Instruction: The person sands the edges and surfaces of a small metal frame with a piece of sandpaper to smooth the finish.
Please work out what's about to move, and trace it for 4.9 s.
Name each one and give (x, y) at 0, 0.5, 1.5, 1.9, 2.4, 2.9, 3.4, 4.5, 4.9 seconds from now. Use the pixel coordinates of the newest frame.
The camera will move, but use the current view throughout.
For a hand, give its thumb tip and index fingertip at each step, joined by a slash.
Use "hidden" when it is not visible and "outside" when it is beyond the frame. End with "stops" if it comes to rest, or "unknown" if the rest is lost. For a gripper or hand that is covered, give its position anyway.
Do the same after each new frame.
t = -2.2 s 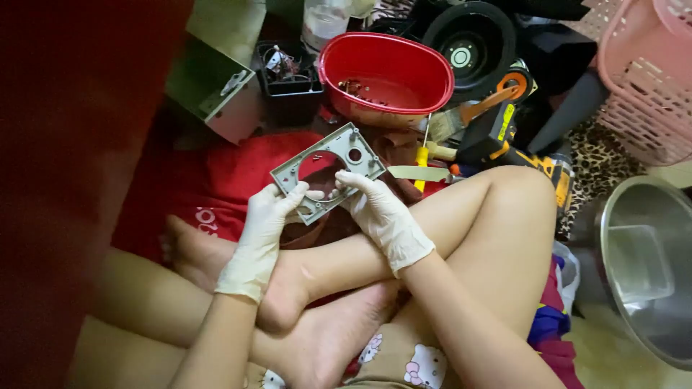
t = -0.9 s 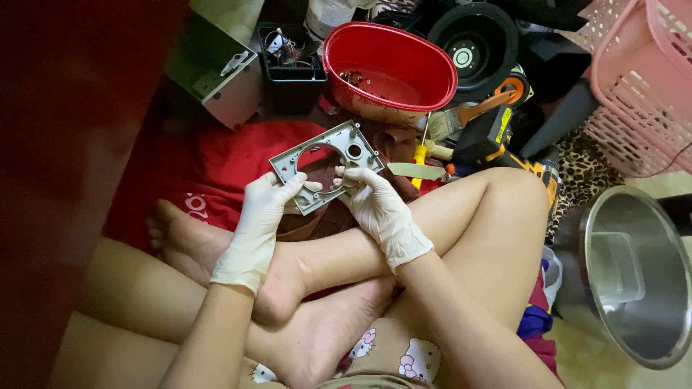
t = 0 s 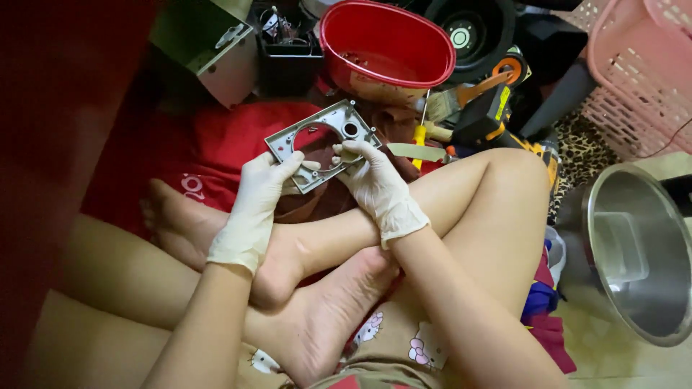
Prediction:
gray rectangular metal frame with round holes: (323, 146) (321, 144) (304, 155) (301, 152) (300, 155) (298, 155) (300, 154) (299, 154) (301, 147)
small piece of sandpaper: (348, 157) (348, 154) (329, 163) (321, 170) (319, 173) (320, 162) (320, 160) (310, 161) (309, 153)
left hand: (301, 151)/(295, 153) (298, 146)/(294, 151) (268, 140)/(275, 144) (263, 135)/(276, 144) (256, 135)/(268, 146) (254, 135)/(268, 149) (257, 135)/(269, 147) (254, 134)/(266, 144) (257, 130)/(266, 140)
right hand: (346, 145)/(347, 140) (346, 139)/(346, 136) (323, 151)/(331, 140) (313, 166)/(327, 147) (309, 166)/(324, 148) (310, 154)/(325, 142) (313, 153)/(323, 145) (320, 159)/(322, 146) (333, 153)/(323, 144)

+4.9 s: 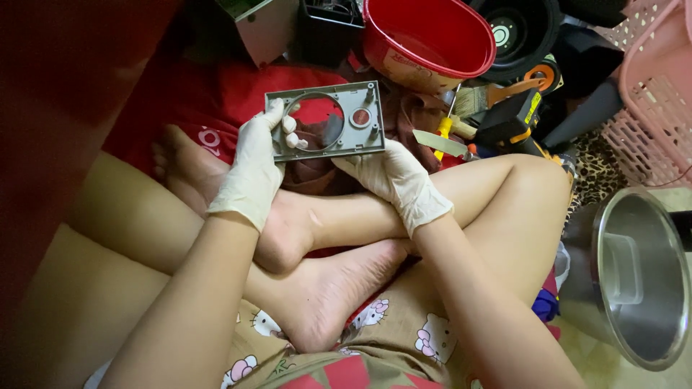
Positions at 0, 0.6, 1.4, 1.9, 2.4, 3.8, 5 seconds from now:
gray rectangular metal frame with round holes: (324, 121) (338, 138) (337, 138) (336, 136) (338, 137) (335, 134) (297, 125)
small piece of sandpaper: (333, 128) hidden hidden hidden hidden hidden (301, 111)
left hand: (279, 95)/(287, 109) (298, 99)/(300, 115) (286, 99)/(297, 120) (287, 97)/(298, 120) (291, 98)/(300, 119) (291, 96)/(299, 116) (250, 81)/(255, 101)
right hand: (359, 130)/(348, 120) (365, 139)/(355, 127) (400, 90)/(359, 116) (400, 95)/(361, 120) (399, 94)/(368, 118) (391, 99)/(373, 120) (352, 79)/(332, 106)

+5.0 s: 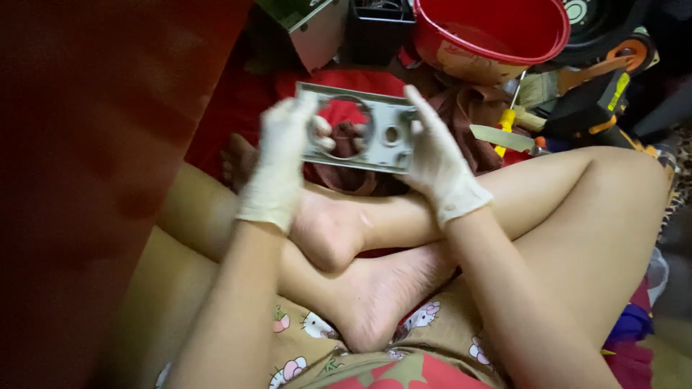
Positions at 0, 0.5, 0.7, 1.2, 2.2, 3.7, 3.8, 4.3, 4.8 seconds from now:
gray rectangular metal frame with round holes: (355, 129) (341, 120) (364, 134) (367, 134) (364, 124) (365, 122) (366, 120) (359, 97) (364, 129)
small piece of sandpaper: (358, 116) (352, 119) (370, 121) (382, 113) (386, 109) (386, 111) (385, 105) (411, 105) (442, 104)
left hand: (312, 90)/(316, 108) (292, 86)/(304, 101) (315, 98)/(330, 115) (322, 106)/(337, 117) (315, 87)/(330, 99) (308, 84)/(323, 103) (306, 84)/(327, 100) (295, 89)/(324, 95) (319, 92)/(339, 110)
right hand: (409, 82)/(389, 109) (400, 83)/(372, 104) (413, 72)/(383, 98) (414, 81)/(369, 93) (415, 79)/(385, 99) (446, 78)/(385, 96) (437, 78)/(389, 92) (373, 135)/(376, 112) (456, 112)/(465, 82)

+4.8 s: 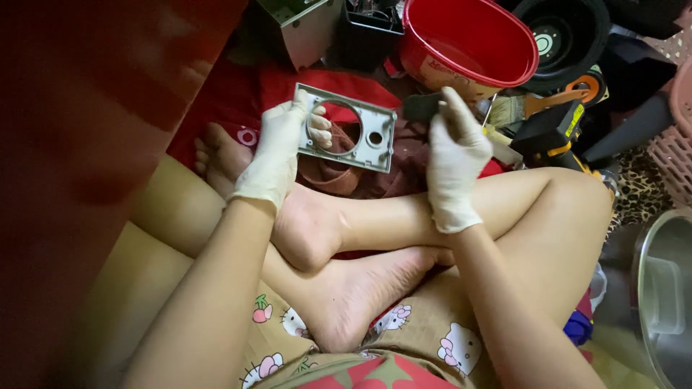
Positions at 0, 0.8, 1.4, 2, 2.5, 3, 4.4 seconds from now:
small piece of sandpaper: (422, 108) (399, 114) (406, 111) (400, 113) (395, 109) (382, 104) (363, 131)
left hand: (301, 87)/(319, 107) (315, 91)/(323, 97) (313, 92)/(323, 106) (316, 91)/(323, 106) (311, 93)/(321, 105) (308, 97)/(318, 109) (307, 103)/(313, 113)
right hand: (434, 117)/(444, 88) (386, 129)/(401, 97) (385, 122)/(405, 91) (396, 128)/(399, 104) (393, 115)/(395, 101) (385, 112)/(380, 108) (367, 130)/(366, 117)

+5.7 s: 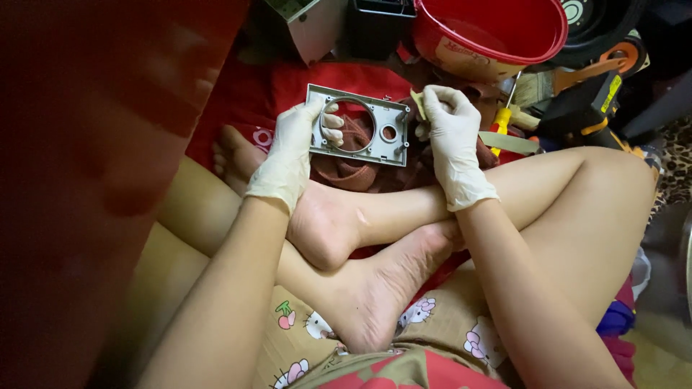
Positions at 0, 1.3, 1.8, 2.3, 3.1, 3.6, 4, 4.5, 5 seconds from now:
small piece of sandpaper: (417, 104) (405, 116) (404, 114) (406, 110) (402, 119) (405, 115) (405, 117) (408, 115) (371, 84)
left hand: (313, 96)/(330, 107) (318, 95)/(331, 103) (318, 91)/(331, 107) (319, 91)/(331, 106) (320, 92)/(331, 106) (318, 91)/(331, 106) (319, 92)/(332, 106) (339, 86)/(337, 103) (347, 101)/(341, 100)
right hand: (429, 87)/(430, 89) (400, 103)/(405, 102) (399, 101)/(409, 100) (403, 97)/(412, 97) (397, 108)/(407, 108) (401, 102)/(409, 100) (398, 105)/(406, 104) (401, 100)/(408, 105) (368, 72)/(366, 72)

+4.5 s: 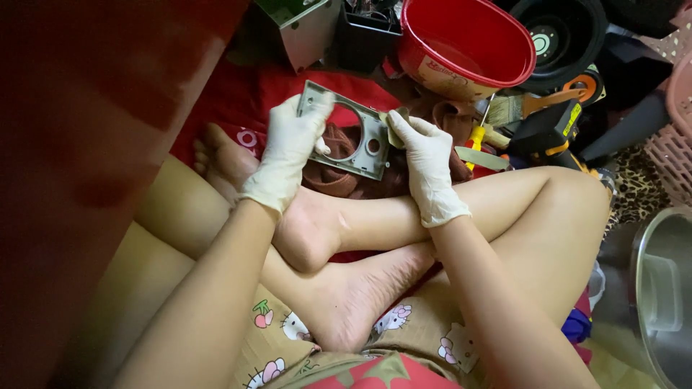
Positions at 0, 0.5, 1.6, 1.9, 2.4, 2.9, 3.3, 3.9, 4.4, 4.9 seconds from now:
small piece of sandpaper: (394, 128) (362, 94) (359, 111) (364, 105) (371, 118) (376, 126) (363, 110) stops
left hand: (329, 94)/(326, 110) (336, 109)/(329, 108) (331, 111)/(324, 115) (347, 105)/(336, 112) (333, 93)/(331, 114) stops
right hand: (388, 112)/(394, 118) (360, 83)/(358, 83) (355, 103)/(364, 99) (358, 95)/(364, 86) (367, 113)/(372, 106) (374, 123)/(367, 103) (358, 104)/(367, 111) (358, 107)/(365, 102) (356, 109)/(365, 105) (350, 107)/(360, 109)

